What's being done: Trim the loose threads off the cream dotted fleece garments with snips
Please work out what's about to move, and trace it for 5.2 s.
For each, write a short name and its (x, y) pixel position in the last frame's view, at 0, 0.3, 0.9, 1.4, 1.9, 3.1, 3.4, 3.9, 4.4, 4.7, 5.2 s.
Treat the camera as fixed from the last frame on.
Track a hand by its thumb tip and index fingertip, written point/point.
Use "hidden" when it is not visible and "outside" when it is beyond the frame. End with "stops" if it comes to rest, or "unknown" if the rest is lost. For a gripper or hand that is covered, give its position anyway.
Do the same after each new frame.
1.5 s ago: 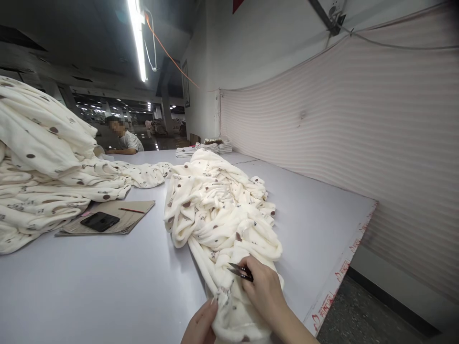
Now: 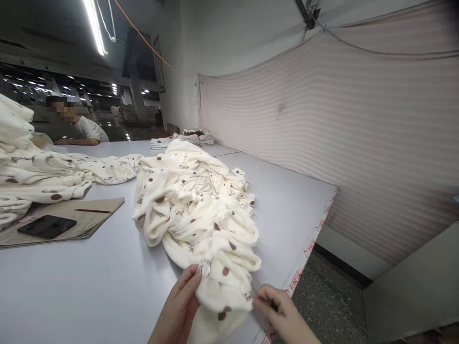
black thread snips: (267, 303) (241, 327) (224, 269) (222, 273) (212, 280) (218, 278) (220, 277) (215, 280) (213, 256) (240, 246) (222, 273)
cream dotted fleece garment: (221, 277) (221, 279) (210, 264) (206, 258) (205, 256) (206, 255) (206, 255) (206, 256) (206, 259) (210, 260) (202, 257)
left hand: (203, 267)/(209, 262) (219, 238)/(225, 239) (217, 297)/(214, 294) (192, 276)/(190, 264) (193, 273)/(192, 263) (189, 268)/(183, 249) (190, 268)/(186, 249) (190, 267)/(187, 249) (195, 274)/(198, 259) (200, 288)/(200, 288) (189, 283)/(188, 273)
right hand: (259, 301)/(263, 313) (232, 337)/(231, 336) (216, 269)/(218, 275) (219, 279)/(217, 275) (211, 285)/(205, 274) (213, 283)/(209, 273) (214, 279)/(209, 276) (214, 281)/(210, 275) (206, 262)/(206, 260) (231, 247)/(228, 249) (215, 280)/(209, 271)

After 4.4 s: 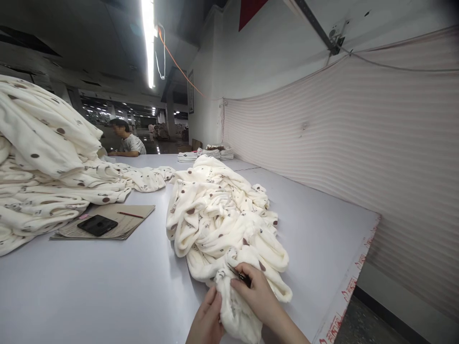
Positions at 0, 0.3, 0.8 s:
black thread snips: (240, 275) (268, 269) (252, 296)
left hand: (222, 291)/(224, 275) (225, 309)/(225, 309) (217, 300)/(215, 289)
right hand: (233, 280)/(233, 278) (259, 269)/(255, 270) (245, 303)/(238, 291)

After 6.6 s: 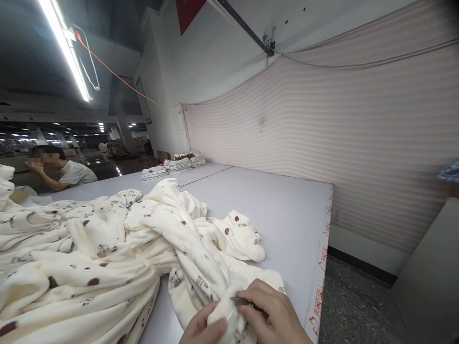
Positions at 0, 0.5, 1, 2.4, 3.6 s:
black thread snips: (246, 304) (243, 328) (269, 290) (238, 310) (243, 305)
cream dotted fleece garment: (204, 272) (208, 279) (214, 286) (205, 277) (207, 276)
right hand: (243, 309)/(234, 295) (242, 336)/(234, 322) (265, 296)/(260, 296) (239, 315)/(233, 313) (240, 310)/(230, 304)

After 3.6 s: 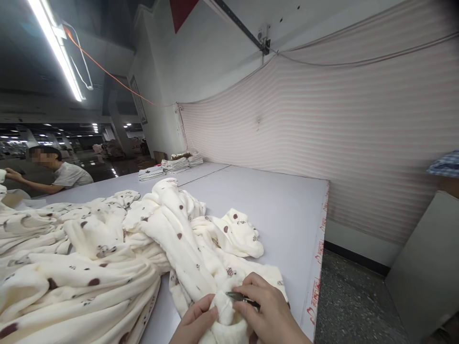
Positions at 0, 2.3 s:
black thread snips: (242, 299) (260, 274)
cream dotted fleece garment: (207, 272) (221, 284)
right hand: (240, 304)/(230, 298) (258, 277)/(254, 278)

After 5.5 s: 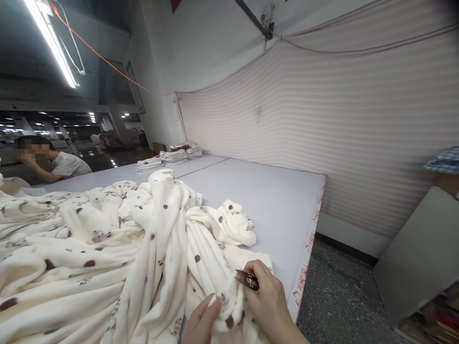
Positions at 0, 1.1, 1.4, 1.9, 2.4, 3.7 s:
black thread snips: (247, 279) (248, 282) (265, 277) (257, 305) (243, 311) (233, 322)
cream dotted fleece garment: (212, 272) (219, 275) (220, 282) (218, 296) (214, 302) (213, 296)
left hand: (220, 294)/(224, 294) (234, 305)/(240, 282) (216, 282)/(212, 272) unknown
right hand: (252, 287)/(245, 281) (243, 285)/(235, 277) (260, 278)/(257, 277) (258, 310)/(254, 314) (243, 314)/(242, 311) (232, 331)/(222, 315)

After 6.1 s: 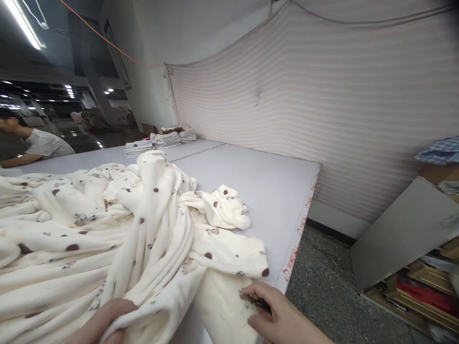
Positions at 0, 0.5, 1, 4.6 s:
black thread snips: (257, 301) (258, 301) (254, 287) (269, 272)
cream dotted fleece garment: (188, 282) (207, 292) (215, 288) (221, 250)
right hand: (254, 323)/(241, 308) (271, 312)/(252, 299) (252, 290)/(247, 288) (256, 272)/(256, 276)

